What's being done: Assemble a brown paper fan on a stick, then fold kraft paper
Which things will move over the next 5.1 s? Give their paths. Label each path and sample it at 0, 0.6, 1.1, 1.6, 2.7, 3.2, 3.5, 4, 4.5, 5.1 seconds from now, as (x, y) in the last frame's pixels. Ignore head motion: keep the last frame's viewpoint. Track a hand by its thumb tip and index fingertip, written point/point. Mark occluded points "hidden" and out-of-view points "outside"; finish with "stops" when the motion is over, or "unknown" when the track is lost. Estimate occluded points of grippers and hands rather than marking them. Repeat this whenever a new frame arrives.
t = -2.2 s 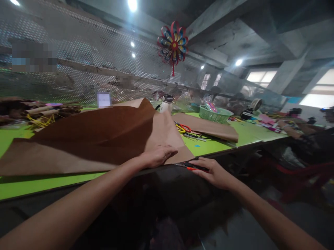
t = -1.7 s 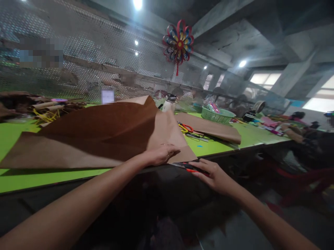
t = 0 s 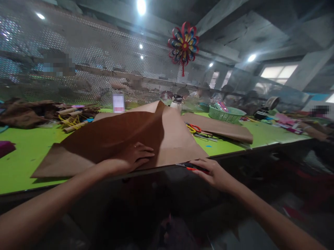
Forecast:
red and black utility knife: (188, 166) (187, 168) (178, 170) (171, 172) (177, 168) (185, 168) (185, 168) (181, 169) (173, 172) (160, 176)
large kraft paper sheet: (136, 140) (137, 142) (137, 141) (137, 142) (142, 143) (147, 141) (146, 142) (148, 142) (144, 143) (144, 143)
left hand: (149, 159)/(155, 158) (150, 160)/(156, 158) (150, 160)/(155, 157) (149, 157)/(155, 156) (157, 154)/(163, 155) (144, 162)/(151, 163) (139, 164)/(148, 162) (139, 163)/(149, 162) (137, 163)/(147, 161) (135, 164)/(146, 161)
right hand: (196, 172)/(189, 165) (197, 175)/(189, 167) (188, 176)/(180, 168) (179, 179)/(172, 171) (181, 173)/(175, 166) (190, 171)/(182, 164) (190, 172)/(182, 164) (187, 174)/(176, 165) (175, 176)/(168, 168) (162, 181)/(156, 171)

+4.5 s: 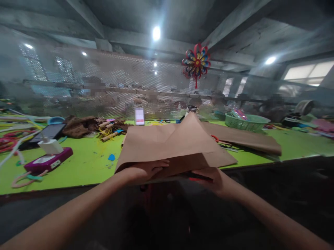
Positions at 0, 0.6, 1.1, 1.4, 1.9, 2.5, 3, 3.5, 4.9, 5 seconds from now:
red and black utility knife: (195, 178) (183, 181) (168, 185) (163, 186) (164, 187) (164, 188) (162, 189) (155, 189) (148, 191) (146, 192)
left hand: (161, 168)/(169, 167) (160, 168)/(168, 167) (160, 168)/(168, 167) (161, 169)/(169, 168) (140, 171)/(147, 171) (140, 175)/(146, 171) (140, 175)/(146, 171) (140, 174)/(147, 170) (135, 175)/(144, 172) (135, 175)/(144, 172)
right hand: (197, 183)/(190, 174) (185, 185)/(178, 176) (171, 190)/(164, 180) (168, 191)/(161, 180) (169, 190)/(163, 181) (169, 191)/(162, 182) (170, 193)/(162, 184) (161, 193)/(155, 184) (159, 197)/(152, 188) (157, 197)/(150, 188)

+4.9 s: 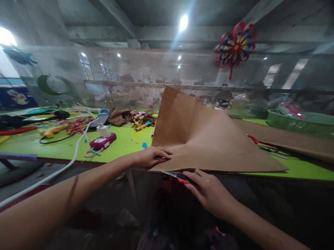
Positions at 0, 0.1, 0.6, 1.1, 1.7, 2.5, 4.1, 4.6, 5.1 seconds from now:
red and black utility knife: (179, 178) (178, 178) (176, 179) (172, 180) (164, 213) (200, 132) (205, 131) stops
kraft paper strip: hidden hidden hidden hidden (203, 162) (203, 162) (213, 149) (218, 141) (209, 140)
left hand: (166, 161)/(173, 160) (166, 161)/(173, 160) (166, 160)/(173, 160) (166, 160)/(173, 160) (166, 160)/(173, 160) (163, 151)/(168, 144) (163, 144)/(165, 145) (168, 144)/(167, 147) unknown
right hand: (189, 185)/(182, 176) (187, 184)/(180, 175) (184, 185)/(177, 176) (179, 186)/(173, 177) (183, 218)/(172, 204) (207, 142)/(206, 137) (213, 135)/(214, 141) (212, 133)/(211, 137) (201, 129)/(204, 135)

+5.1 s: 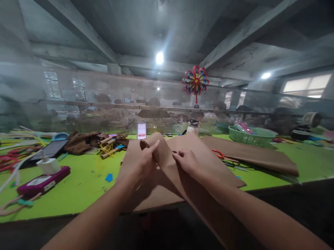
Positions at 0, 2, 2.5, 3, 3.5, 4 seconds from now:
kraft paper strip: (175, 170) (151, 171) (152, 172) (153, 173) (148, 176) (154, 171)
right hand: (173, 154)/(177, 160) (164, 165)/(164, 177) (165, 165)/(162, 175) (165, 164)/(160, 170) (165, 166)/(158, 172) (170, 162)/(164, 163)

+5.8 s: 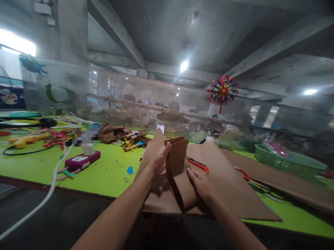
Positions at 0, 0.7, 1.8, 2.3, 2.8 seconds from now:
kraft paper strip: (180, 172) (179, 173) (177, 171) (173, 166) (173, 166)
left hand: (170, 143)/(178, 142) (176, 146)/(180, 144) (169, 141)/(177, 139) (161, 141)/(169, 138) (160, 144)/(164, 142)
right hand: (187, 169)/(181, 173) (183, 170)/(180, 179) (181, 168)/(182, 176) (184, 177)/(186, 169) (187, 182)/(186, 175)

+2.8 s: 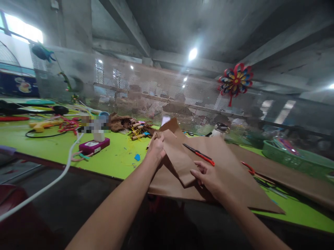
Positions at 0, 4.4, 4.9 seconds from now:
right hand: (191, 170)/(190, 164) (188, 163)/(187, 155) (191, 160)/(189, 154)

